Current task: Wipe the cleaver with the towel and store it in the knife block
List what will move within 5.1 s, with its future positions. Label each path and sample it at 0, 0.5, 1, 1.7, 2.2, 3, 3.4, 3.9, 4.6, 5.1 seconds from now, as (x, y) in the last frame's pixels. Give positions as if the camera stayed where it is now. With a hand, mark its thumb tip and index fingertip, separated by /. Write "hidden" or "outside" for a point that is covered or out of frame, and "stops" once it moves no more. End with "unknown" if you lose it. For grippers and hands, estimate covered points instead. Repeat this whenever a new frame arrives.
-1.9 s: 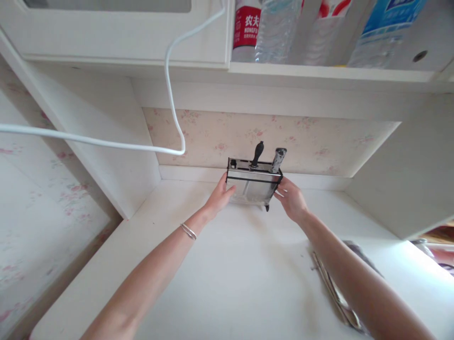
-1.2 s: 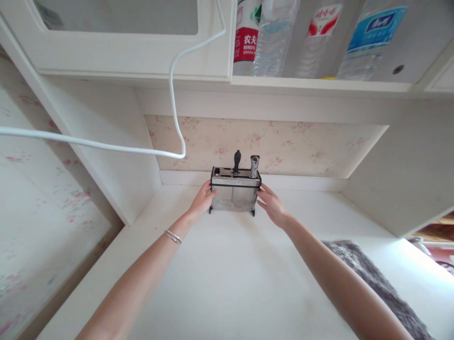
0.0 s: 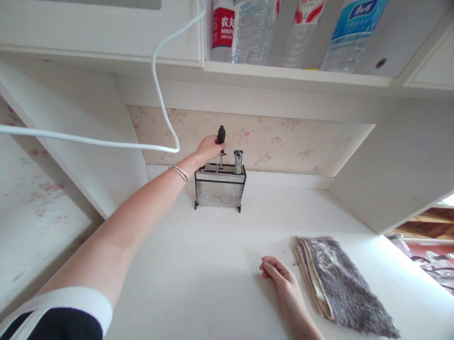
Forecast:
honing steel with black handle: (221, 155) (212, 127) (130, 198) (97, 269) (91, 266) (103, 258) (107, 263) (100, 267) stops
steel cleaver with gray handle: (238, 169) (238, 169) (238, 169) (238, 169) (238, 168) (229, 139) (174, 197) (146, 240) (133, 260) (134, 257)
left hand: (226, 146)/(224, 146) (210, 110)/(208, 110) (129, 210)/(130, 210) (102, 279)/(95, 283) (93, 279)/(89, 282) (95, 296)/(104, 278) (103, 289)/(109, 288) (87, 294)/(101, 278) (88, 291)/(98, 273) (86, 290)/(99, 272)
right hand: (265, 263)/(262, 262) (264, 264)/(262, 263) (263, 250)/(261, 250) (241, 176)/(246, 172) (230, 172)/(238, 175) (219, 139)/(235, 139) (172, 212)/(169, 215) (141, 259)/(141, 265) (129, 280)/(130, 284) (130, 277)/(128, 277)

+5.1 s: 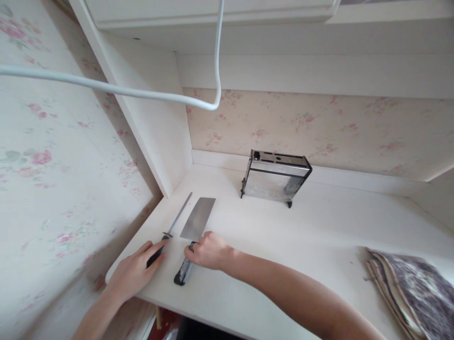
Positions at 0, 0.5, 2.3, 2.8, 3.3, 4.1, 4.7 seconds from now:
metal knife block with black frame: (275, 178) (275, 178) (224, 159) stops
gray-purple patterned towel: (413, 296) (413, 296) (413, 296) (413, 296) (413, 296) (430, 309) (274, 229)
left hand: (162, 253)/(167, 240) (162, 252)/(165, 236) (206, 167)/(210, 148) (204, 166)/(206, 150) unknown

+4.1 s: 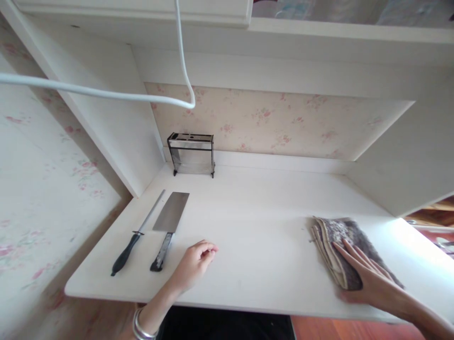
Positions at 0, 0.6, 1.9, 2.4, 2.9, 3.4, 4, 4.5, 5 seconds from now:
gray-purple patterned towel: (348, 250) (237, 209) (202, 225) stops
left hand: (215, 252)/(220, 255) (214, 254)/(218, 256) (228, 231)/(228, 238) (239, 220)/(235, 226) (243, 222)/(241, 231) stops
right hand: (344, 283)/(334, 243) (236, 224)/(233, 212) (227, 231)/(223, 218) (237, 228)/(235, 233) (237, 232)/(234, 235) (238, 232)/(234, 234) (238, 231)/(234, 229) stops

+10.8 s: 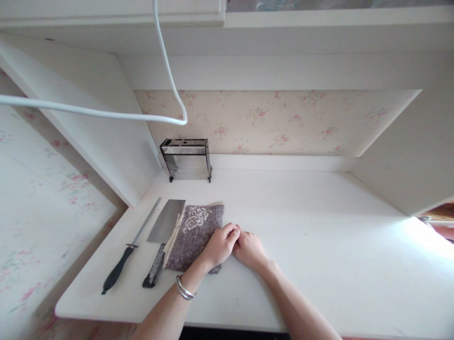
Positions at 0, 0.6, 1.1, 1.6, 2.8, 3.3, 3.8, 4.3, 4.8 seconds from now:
metal knife block with black frame: (187, 160) (187, 160) (187, 160) (187, 160) (184, 159) (218, 161) (244, 161) stops
left hand: (239, 229)/(238, 240) (239, 229)/(238, 241) (239, 229)/(238, 241) (239, 229)/(238, 240) (161, 144)/(169, 146) unknown
right hand: (236, 239)/(232, 236) (235, 239)/(232, 236) (236, 240)/(232, 236) (234, 239)/(232, 236) (195, 154)/(196, 147) (236, 160)/(234, 151) (263, 159)/(262, 152) (263, 159)/(264, 148) (239, 219)/(239, 217)

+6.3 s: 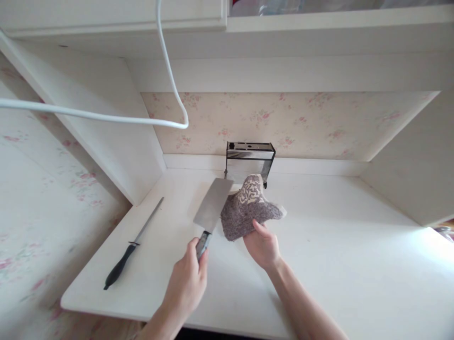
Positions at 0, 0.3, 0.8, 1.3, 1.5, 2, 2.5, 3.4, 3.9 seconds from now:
steel cleaver with gray handle: (209, 219) (237, 220) (242, 217) (244, 234) (243, 239) (213, 231) (240, 218) (243, 231) (230, 245)
gray-purple patterned towel: (248, 209) (259, 217) (253, 226) (262, 218) (273, 215) (296, 210) (255, 226) (259, 223) (275, 216)
left hand: (204, 251)/(202, 243) (229, 256)/(230, 247) (224, 256)/(231, 248) (221, 269)/(233, 258) (215, 273)/(229, 264) (195, 269)/(196, 268) (225, 246)/(233, 256) (225, 253)/(222, 267) (204, 266)/(200, 282)
right hand: (255, 220)/(252, 209) (274, 215)/(260, 214) (251, 233)/(251, 229) (262, 214)/(259, 213) (272, 212)/(270, 210) (314, 211)/(306, 202) (269, 227)/(259, 229) (259, 222)/(262, 212) (276, 212)/(280, 206)

